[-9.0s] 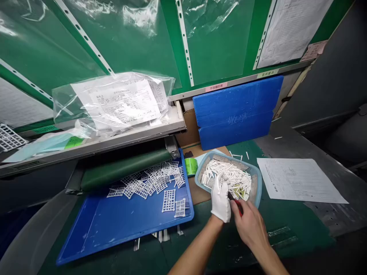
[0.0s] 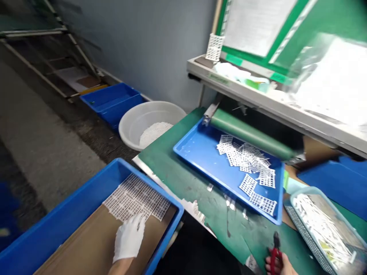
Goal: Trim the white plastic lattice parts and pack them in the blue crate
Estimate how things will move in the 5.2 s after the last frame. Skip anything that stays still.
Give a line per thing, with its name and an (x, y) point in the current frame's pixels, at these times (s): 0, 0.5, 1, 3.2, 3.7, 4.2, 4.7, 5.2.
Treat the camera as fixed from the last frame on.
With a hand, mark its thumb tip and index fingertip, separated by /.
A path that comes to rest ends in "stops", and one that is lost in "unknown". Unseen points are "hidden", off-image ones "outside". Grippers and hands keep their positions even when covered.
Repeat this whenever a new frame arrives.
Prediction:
red-handled cutting pliers: hidden hidden (298, 212) hidden hidden (269, 254) (353, 271) outside
white plastic lattice part: hidden hidden (347, 222) (141, 263) (139, 241) (157, 246) hidden hidden
white plastic lattice part: hidden hidden hidden hidden hidden (250, 236) (349, 248) (361, 256)

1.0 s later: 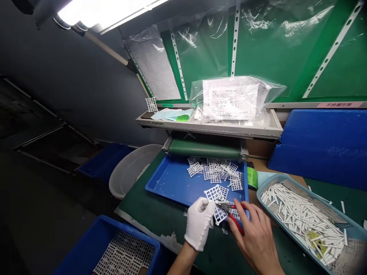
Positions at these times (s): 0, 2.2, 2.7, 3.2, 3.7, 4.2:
red-handled cutting pliers: (231, 213) hidden hidden (201, 268) (283, 258) (308, 238)
white plastic lattice part: (218, 213) outside outside outside hidden hidden
white plastic lattice part: hidden hidden hidden (178, 254) (261, 234) (289, 238)
left hand: (214, 198)/(211, 209) outside outside (167, 249)/(186, 234) (251, 212)/(265, 214) (277, 205)/(303, 231)

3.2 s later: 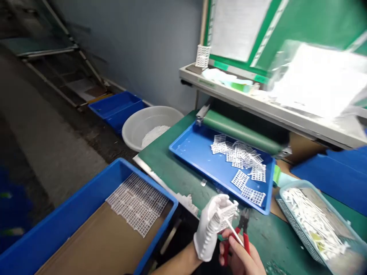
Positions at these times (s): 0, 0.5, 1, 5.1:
red-handled cutting pliers: (243, 231) (320, 246) (346, 238) (271, 200)
white plastic lattice part: (225, 215) (312, 224) (329, 233) hidden
left hand: (219, 208)/(226, 200) (307, 203)/(316, 208) (322, 204)/(341, 232) (246, 175)/(246, 160)
right hand: (232, 236)/(221, 236) (318, 256)/(335, 243) (342, 246)/(359, 221) (272, 210)/(279, 199)

